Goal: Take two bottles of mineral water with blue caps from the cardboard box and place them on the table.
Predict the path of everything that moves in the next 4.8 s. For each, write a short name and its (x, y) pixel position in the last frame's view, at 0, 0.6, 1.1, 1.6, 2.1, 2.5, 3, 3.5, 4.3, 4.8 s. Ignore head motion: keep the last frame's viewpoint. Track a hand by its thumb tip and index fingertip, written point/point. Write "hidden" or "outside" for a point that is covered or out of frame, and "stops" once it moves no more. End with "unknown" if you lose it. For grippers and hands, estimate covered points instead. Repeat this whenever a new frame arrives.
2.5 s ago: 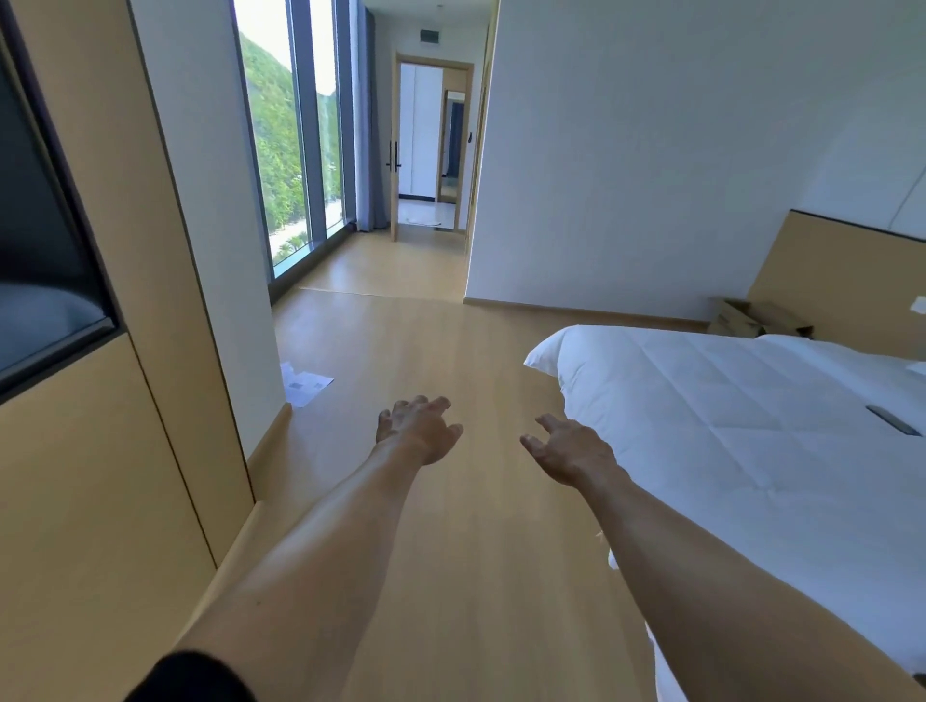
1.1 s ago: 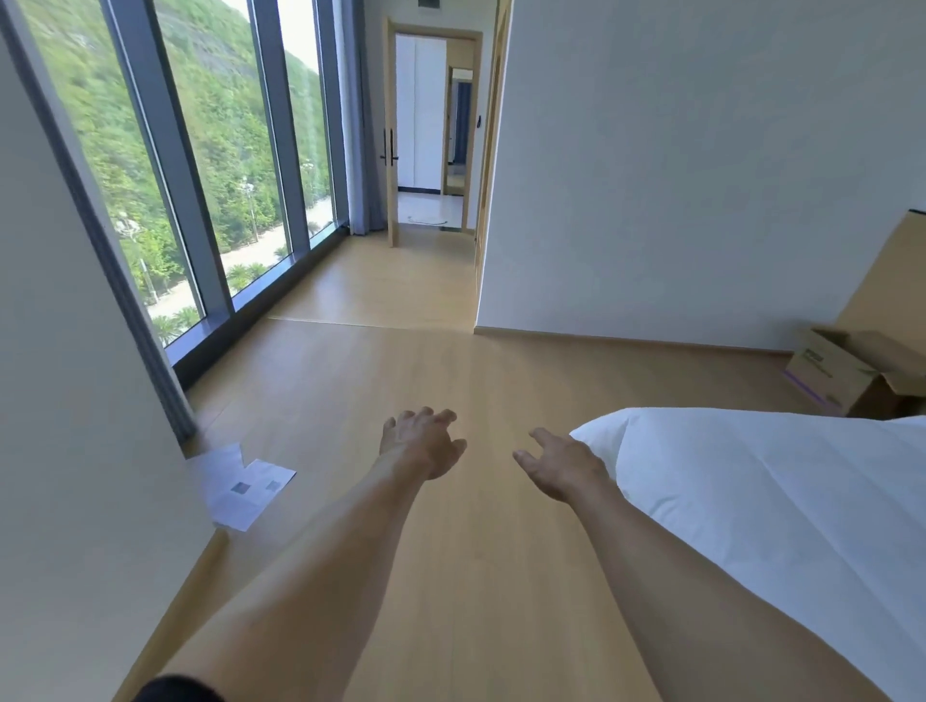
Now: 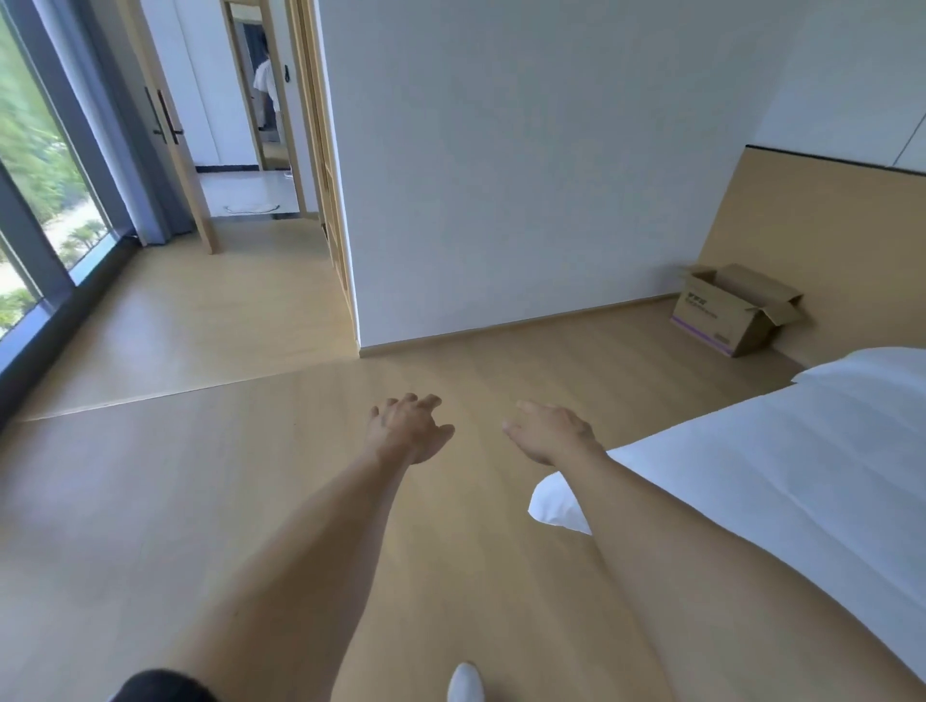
left hand: (449, 424)/(438, 398) (466, 309)/(459, 300) (511, 263)/(512, 259) (560, 249)/(564, 246) (620, 233)/(622, 231) (650, 231)/(653, 229) (683, 215)/(692, 211) (712, 212)/(717, 209) (739, 217)/(741, 214) (735, 227)/(737, 227)
right hand: (507, 420)/(521, 410) (502, 311)/(513, 312) (535, 270)/(550, 273) (581, 262)/(596, 266) (639, 243)/(652, 248) (670, 233)/(684, 236) (698, 212)/(712, 216) (725, 213)/(737, 215) (753, 216)/(765, 217) (751, 227)/(763, 228)

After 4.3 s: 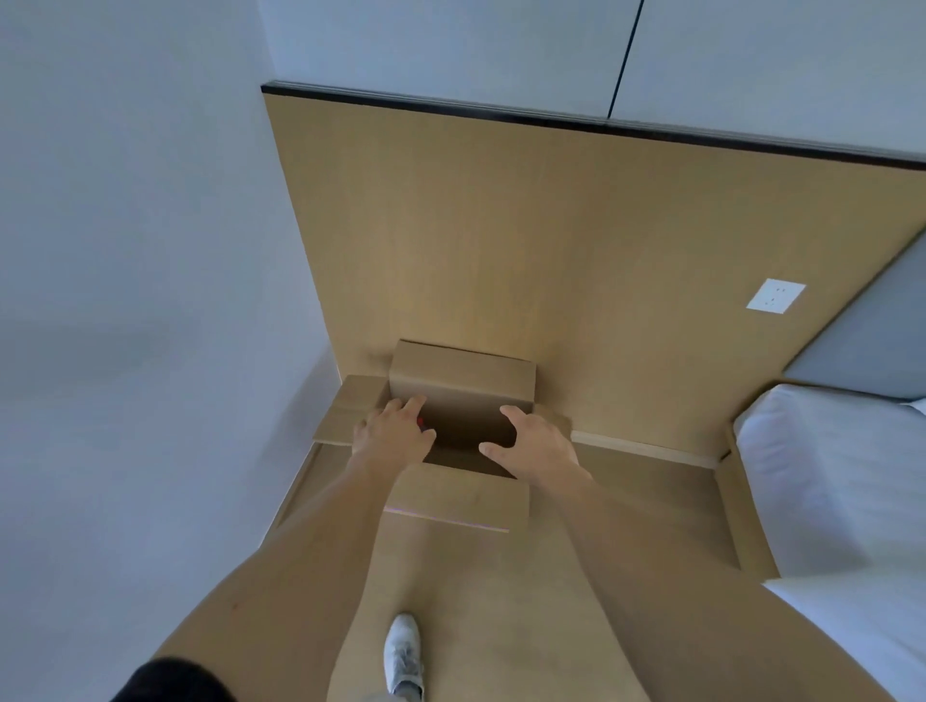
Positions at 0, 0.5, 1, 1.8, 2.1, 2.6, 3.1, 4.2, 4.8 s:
blue-capped Ganten water bottle: hidden hidden hidden (393, 434) (391, 447) (391, 452) (393, 453) (437, 363) (473, 261)
blue-capped Ganten water bottle: hidden hidden (414, 448) (414, 448) (414, 447) (428, 451) (458, 456) (464, 366) (497, 278)
left hand: (429, 429)/(421, 396) (405, 380)/(402, 362) (417, 387)/(408, 375) (402, 449)/(386, 441) (394, 458)/(380, 453) (403, 448)/(385, 457) (405, 448)/(394, 451) (451, 354)/(445, 354) (479, 244)/(480, 260)
right hand: (482, 443)/(503, 406) (454, 391)/(470, 365) (439, 392)/(449, 372) (430, 463)/(436, 443) (420, 465)/(420, 441) (428, 463)/(430, 445) (456, 469)/(463, 452) (464, 356)/(464, 361) (507, 251)/(502, 275)

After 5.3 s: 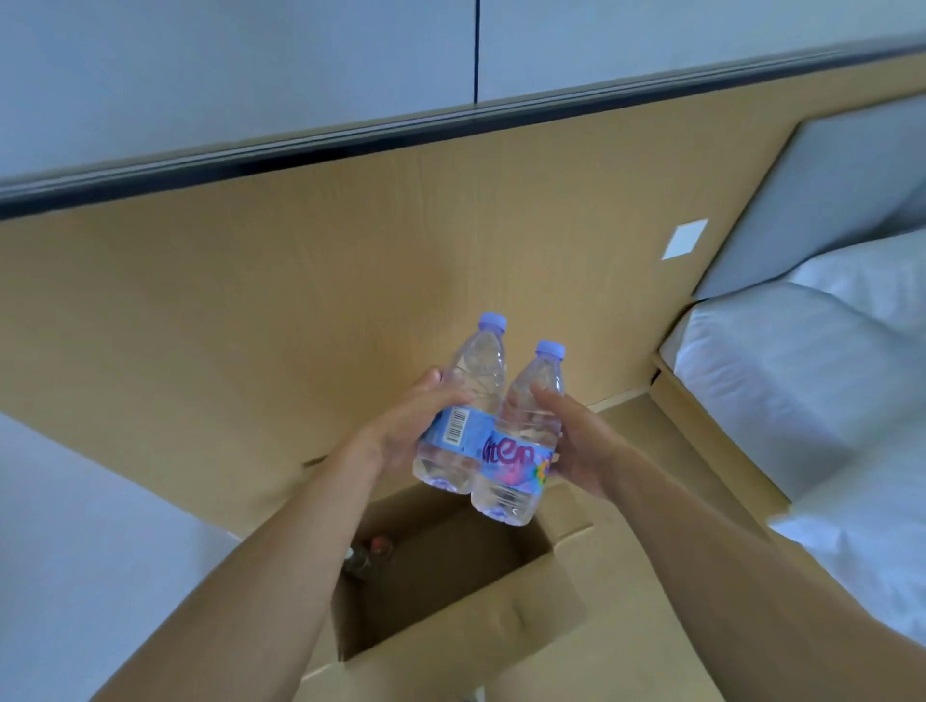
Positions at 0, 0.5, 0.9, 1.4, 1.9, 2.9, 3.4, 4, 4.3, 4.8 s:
blue-capped Ganten water bottle: (463, 407) (726, 527) outside outside outside hidden hidden hidden hidden hidden
blue-capped Ganten water bottle: (522, 436) (871, 641) outside outside hidden hidden hidden hidden hidden hidden
left hand: (472, 398)/(467, 392) (788, 544)/(740, 505) outside outside outside unknown
right hand: (529, 390)/(513, 403) (865, 553)/(797, 546) outside outside unknown

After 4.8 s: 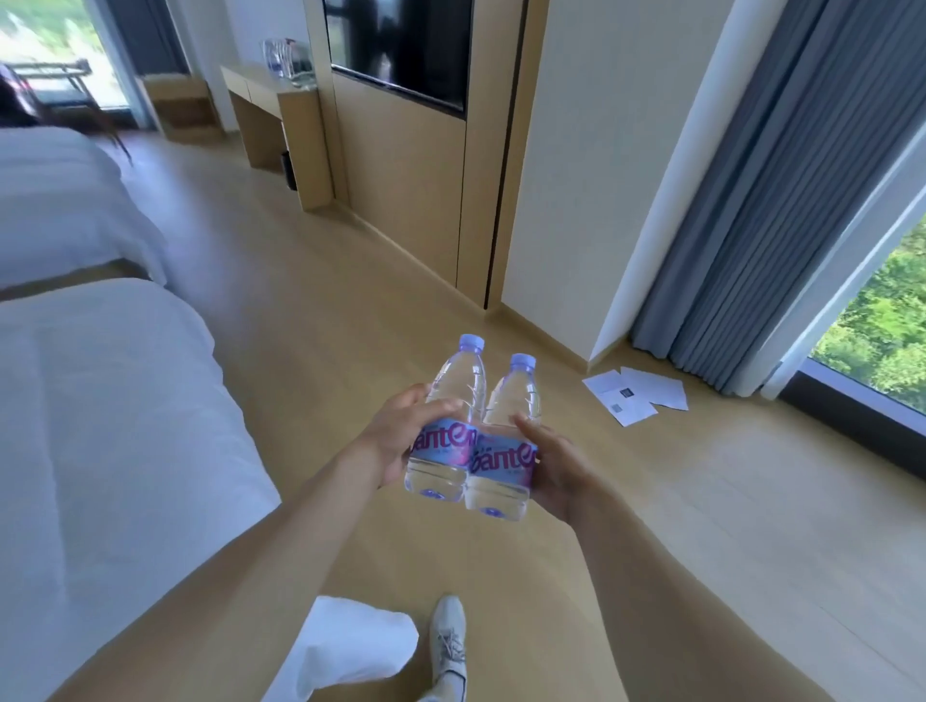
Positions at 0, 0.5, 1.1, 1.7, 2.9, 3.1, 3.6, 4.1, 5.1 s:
blue-capped Ganten water bottle: (447, 421) (412, 288) (357, 230) (350, 184) (259, 140) (243, 131) (213, 106) (191, 89) (188, 75)
blue-capped Ganten water bottle: (505, 440) (454, 294) (391, 230) (376, 185) (282, 142) (265, 133) (233, 105) (211, 90) (204, 77)
left hand: (465, 406)/(454, 393) (422, 274)/(416, 277) (364, 218)/(354, 226) (354, 172)/(344, 179) (261, 130)/(259, 137) (244, 121)/(242, 130) (214, 94)/(209, 104) (192, 81)/(190, 87) (190, 68)/(185, 72)
right hand: (509, 419)/(497, 427) (453, 275)/(446, 292) (386, 219)/(379, 232) (373, 173)/(368, 191) (275, 130)/(274, 145) (257, 120)/(256, 136) (226, 94)/(225, 110) (206, 82)/(206, 92) (199, 69)/(202, 79)

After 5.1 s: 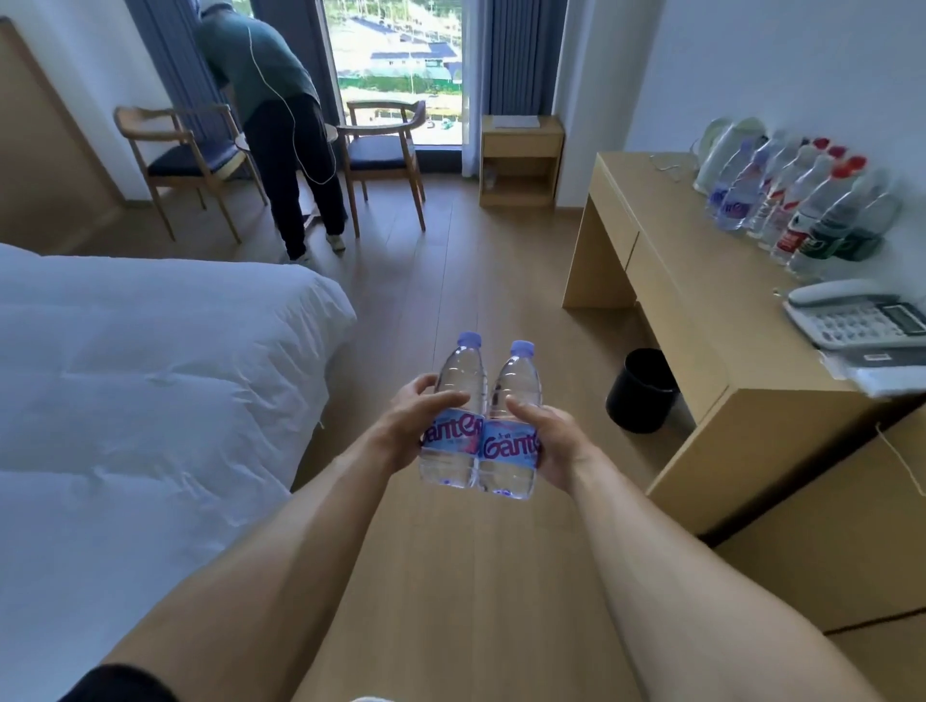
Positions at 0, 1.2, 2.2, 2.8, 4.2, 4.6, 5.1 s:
blue-capped Ganten water bottle: (454, 412) (576, 217) (735, 202) (743, 195) (747, 193) stops
blue-capped Ganten water bottle: (512, 423) (609, 240) (759, 224) (765, 227) (759, 218) (762, 216) (771, 212)
left hand: (470, 400)/(454, 383) (584, 198)/(585, 200) (737, 193)/(747, 189) (731, 194)/(757, 174) (761, 178)/(773, 170) (771, 176)/(783, 167) (775, 173)/(783, 167)
right hand: (502, 404)/(503, 412) (605, 210)/(609, 232) (755, 197)/(768, 209) (744, 214)/(775, 210) (756, 197)/(781, 195) (763, 197)/(790, 191) (770, 193)/(797, 187)

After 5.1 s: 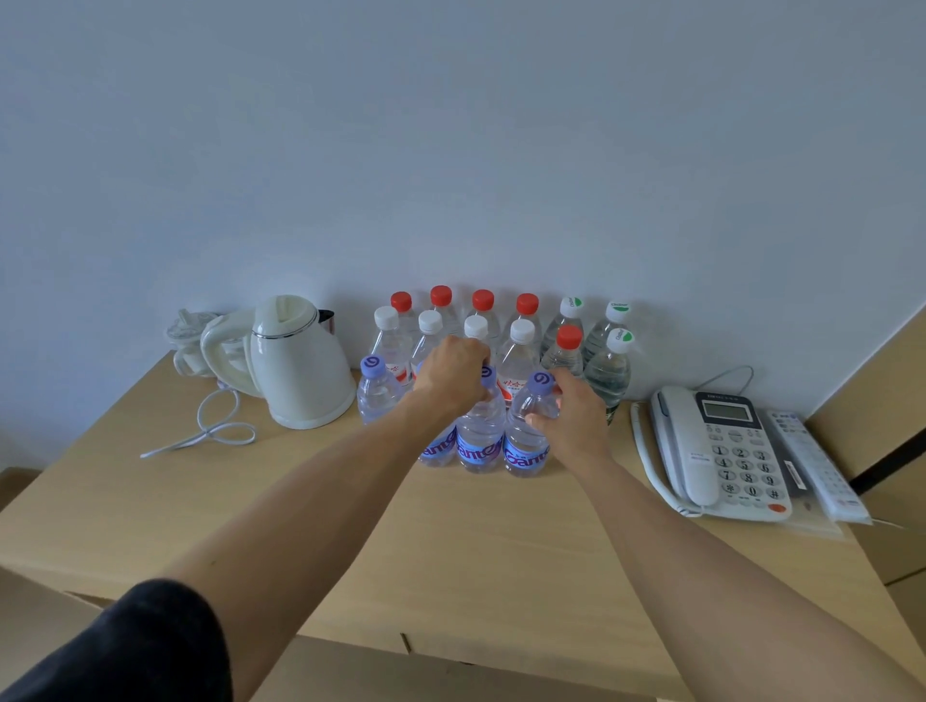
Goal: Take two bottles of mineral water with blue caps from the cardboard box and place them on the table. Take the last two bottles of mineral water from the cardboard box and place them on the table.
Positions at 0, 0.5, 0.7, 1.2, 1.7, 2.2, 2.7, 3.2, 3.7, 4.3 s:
left hand: (488, 386)/(479, 368) (488, 372)/(478, 353) (513, 332)/(498, 328) (653, 289)/(634, 280) outside unknown
right hand: (524, 417)/(539, 384) (525, 396)/(547, 363) (563, 336)/(576, 352) (919, 241)/(902, 288) outside unknown

